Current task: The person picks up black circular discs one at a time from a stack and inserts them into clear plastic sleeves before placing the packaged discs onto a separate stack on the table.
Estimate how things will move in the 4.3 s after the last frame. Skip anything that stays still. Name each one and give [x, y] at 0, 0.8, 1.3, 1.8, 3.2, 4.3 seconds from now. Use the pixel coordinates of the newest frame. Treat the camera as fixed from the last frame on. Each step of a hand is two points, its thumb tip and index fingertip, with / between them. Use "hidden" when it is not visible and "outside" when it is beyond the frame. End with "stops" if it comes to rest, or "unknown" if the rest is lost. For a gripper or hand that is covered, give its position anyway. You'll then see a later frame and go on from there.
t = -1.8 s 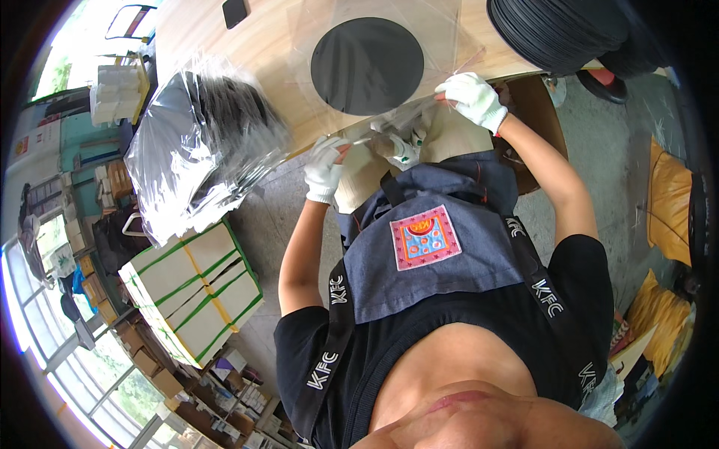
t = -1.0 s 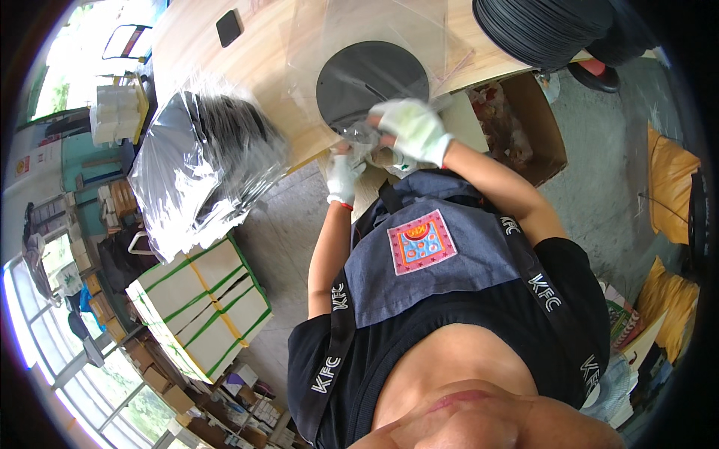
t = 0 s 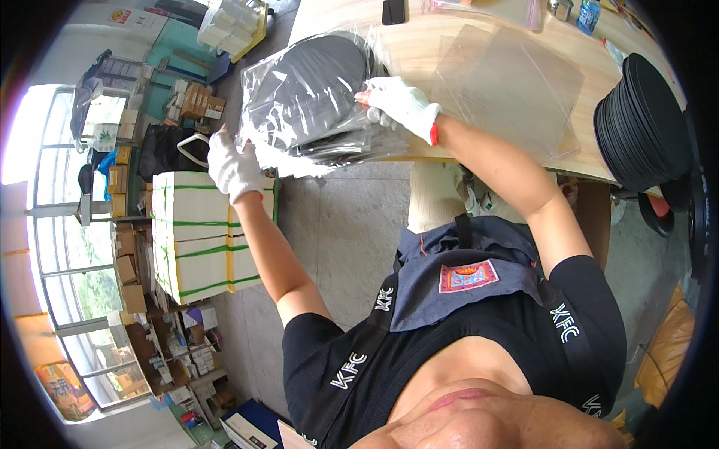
black circular disc: [309, 88] [327, 68] stops
clear plastic sleeve: [307, 94] [323, 74] stops
black circular disc: [658, 112] [665, 112] [666, 117] [657, 127] [584, 187] [525, 121]
clear plastic sleeve: [508, 94] [508, 94] [508, 94] [508, 94] [484, 95] [493, 101]
left hand: [242, 141]/[227, 126] [303, 107]/[294, 86] [286, 112]/[278, 98] [279, 118]/[260, 93] [485, 145]/[485, 128] [476, 169]/[487, 162]
right hand: [358, 97]/[364, 106] [645, 113]/[653, 101] [651, 113]/[649, 101] [689, 196]/[678, 203] [612, 215]/[608, 196] [532, 165]/[537, 150]

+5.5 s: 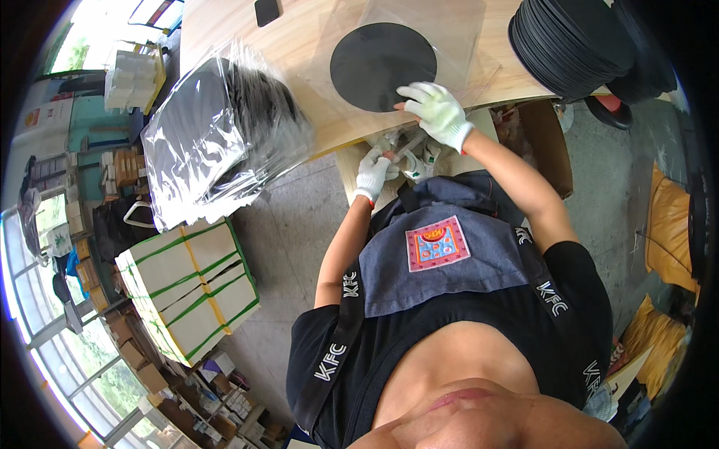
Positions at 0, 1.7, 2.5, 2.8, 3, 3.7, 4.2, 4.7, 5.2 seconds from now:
black circular disc: [383, 67] [384, 77] [381, 95] [383, 102] [382, 103] [373, 73] [197, 133] [193, 122] [193, 122]
clear plastic sleeve: [383, 70] [388, 84] [383, 94] [384, 95] [383, 97] [370, 74] [196, 140] [193, 130] [193, 130]
black circular disc: [592, 27] [592, 27] [592, 27] [592, 27] [592, 27] [592, 27] [592, 27] [592, 27] [585, 12]
left hand: [387, 156]/[391, 154] [364, 176]/[370, 176] [354, 177]/[356, 169] [341, 158]/[348, 163] [342, 161]/[346, 161] [332, 91]/[335, 88] [143, 205]/[125, 203] [197, 166]/[184, 151] [189, 172]/[169, 160]
right hand: [421, 114]/[400, 104] [571, 154]/[579, 160] [455, 120]/[452, 109] [439, 99]/[447, 96] [444, 94]/[451, 86] [447, 91]/[442, 105] [226, 107]/[248, 114] [500, 8]/outside [566, 8]/[572, 9]

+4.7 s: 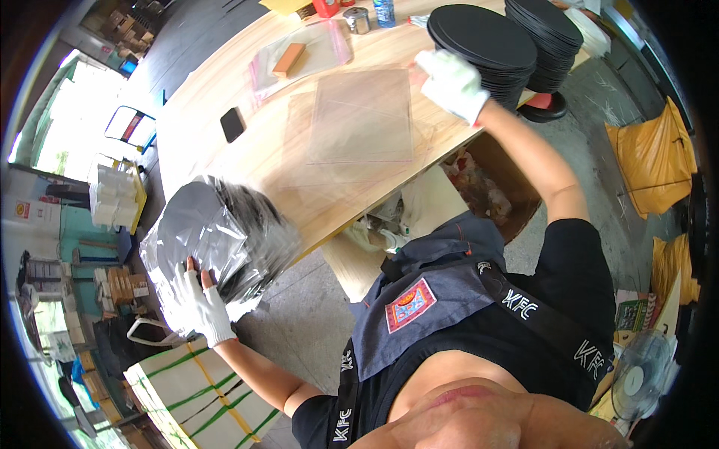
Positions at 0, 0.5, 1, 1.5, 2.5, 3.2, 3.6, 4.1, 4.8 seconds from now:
black circular disc: [483, 36] [484, 38] [497, 51] [464, 62] [438, 192] [401, 185] [371, 162] [387, 177] [330, 171]
clear plastic sleeve: [343, 140] [343, 140] [343, 140] [343, 140] [333, 161] [351, 163] [351, 156] [368, 170] [337, 175]
left hand: [203, 273]/[189, 260] [197, 277]/[177, 267] [383, 190]/[366, 172] [374, 161]/[348, 131] [355, 191]/[352, 177] [347, 202]/[344, 193] [377, 219]/[381, 209] [390, 228]/[391, 225] [364, 253]/[363, 248]
right hand: [417, 76]/[417, 65] [470, 44]/[475, 41] [551, 78]/[561, 66] [522, 77]/[521, 78] [481, 168]/[466, 159] [444, 180]/[434, 167] [412, 172]/[409, 160] [430, 204]/[424, 199] [381, 229]/[378, 228]

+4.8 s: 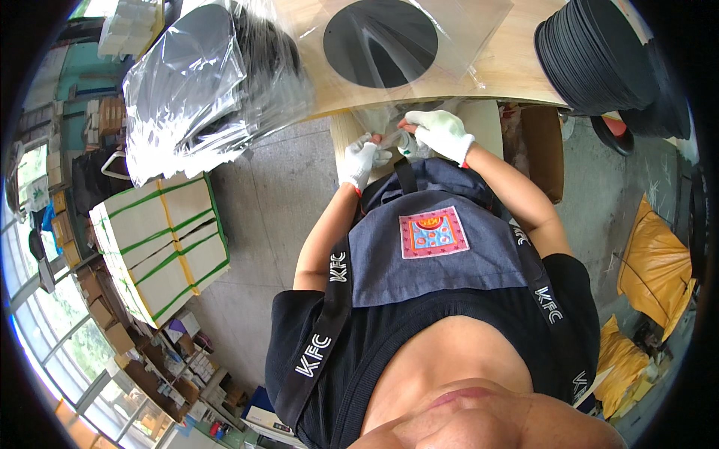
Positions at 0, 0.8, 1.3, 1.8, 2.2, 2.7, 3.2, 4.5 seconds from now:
black circular disc: [381, 42] [382, 52] [383, 51] [391, 80] [390, 80] [379, 55] [172, 74] [180, 67]
clear plastic sleeve: [384, 51] [387, 59] [387, 51] [392, 74] [391, 72] [373, 56] [169, 85] [179, 75]
black circular disc: [617, 45] [617, 45] [617, 45] [617, 45] [617, 45] [617, 45] [617, 45] [614, 61]
left hand: [374, 142]/[375, 136] [350, 151]/[353, 148] [361, 135]/[367, 126] [339, 135]/[345, 138] [348, 132]/[350, 130] [325, 85]/[323, 87] [165, 116]/[149, 99] [168, 116]/[143, 98]
right hand: [407, 128]/[403, 126] [559, 169]/[559, 161] [462, 94]/[447, 79] [453, 97]/[458, 92] [415, 126]/[410, 105] [443, 93]/[430, 105] [233, 72]/[237, 83] [650, 119]/[637, 114]

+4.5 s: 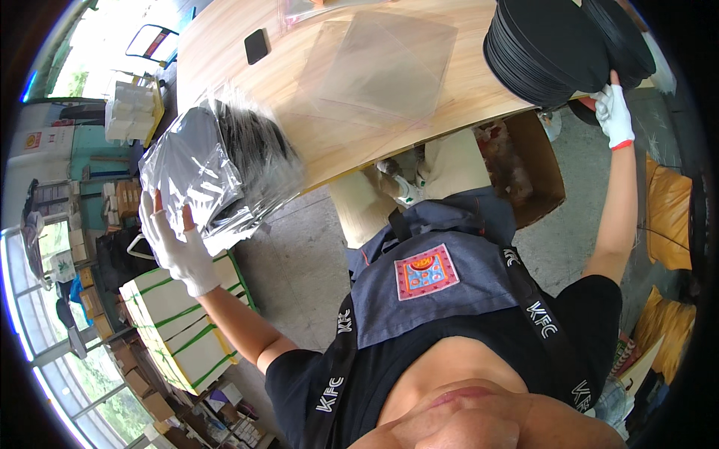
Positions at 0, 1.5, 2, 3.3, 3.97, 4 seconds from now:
black circular disc: [557, 39] [458, 161] [407, 116] [371, 87] [330, 111] [331, 110]
clear plastic sleeve: [365, 88] [362, 92] [372, 94] [370, 85] [332, 113] [333, 113]
left hand: [187, 208]/[164, 195] [378, 146]/[373, 132] [364, 155]/[365, 150] [358, 159]/[362, 160] [366, 186]/[366, 173] [370, 183]/[369, 170]
right hand: [611, 77]/[600, 79] [507, 146]/[490, 131] [451, 129]/[447, 113] [411, 123]/[398, 125] [381, 143]/[374, 148] [385, 141]/[378, 146]

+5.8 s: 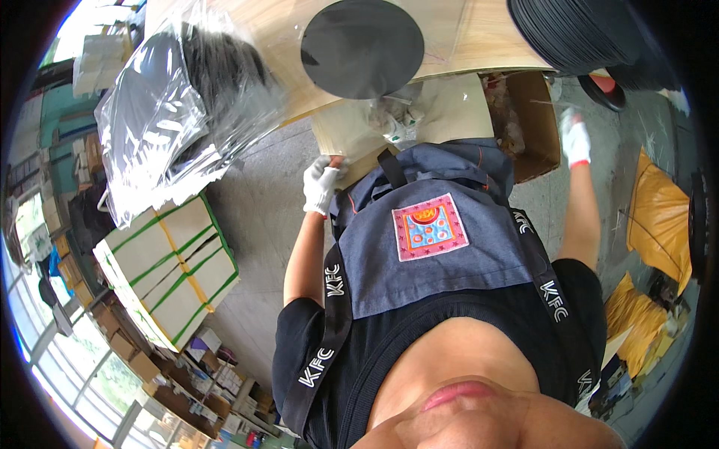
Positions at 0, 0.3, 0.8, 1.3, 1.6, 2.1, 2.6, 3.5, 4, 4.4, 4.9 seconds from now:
black circular disc: [362, 48] [358, 50] [362, 56] [362, 66] [364, 64] [335, 38] [134, 105] stops
clear plastic sleeve: [365, 58] [362, 56] [364, 58] [363, 57] [364, 54] [323, 35] [131, 114] stops
black circular disc: [608, 3] [608, 3] [608, 3] [608, 3] [608, 3] [608, 3] [608, 3] hidden [589, 9] outside [444, 20]
left hand: [336, 161]/[337, 159] [331, 135]/[330, 124] [329, 146]/[332, 141] [313, 128]/[318, 127] [315, 125]/[319, 123] [266, 66]/[266, 63] [143, 145]/[124, 132] [136, 172]/[124, 160] [131, 185]/[111, 192] [342, 52]/[286, 3] [351, 32]/[343, 14]
right hand: [548, 122]/[548, 121] [500, 101]/[502, 93] [443, 84]/[442, 75] [439, 63]/[448, 56] [383, 112]/[377, 90] [408, 59]/[389, 71] [182, 83]/[201, 92] [592, 14]/[588, 4] [630, 64]/[618, 56] [560, 32]/[561, 29] [498, 53]/[494, 39]

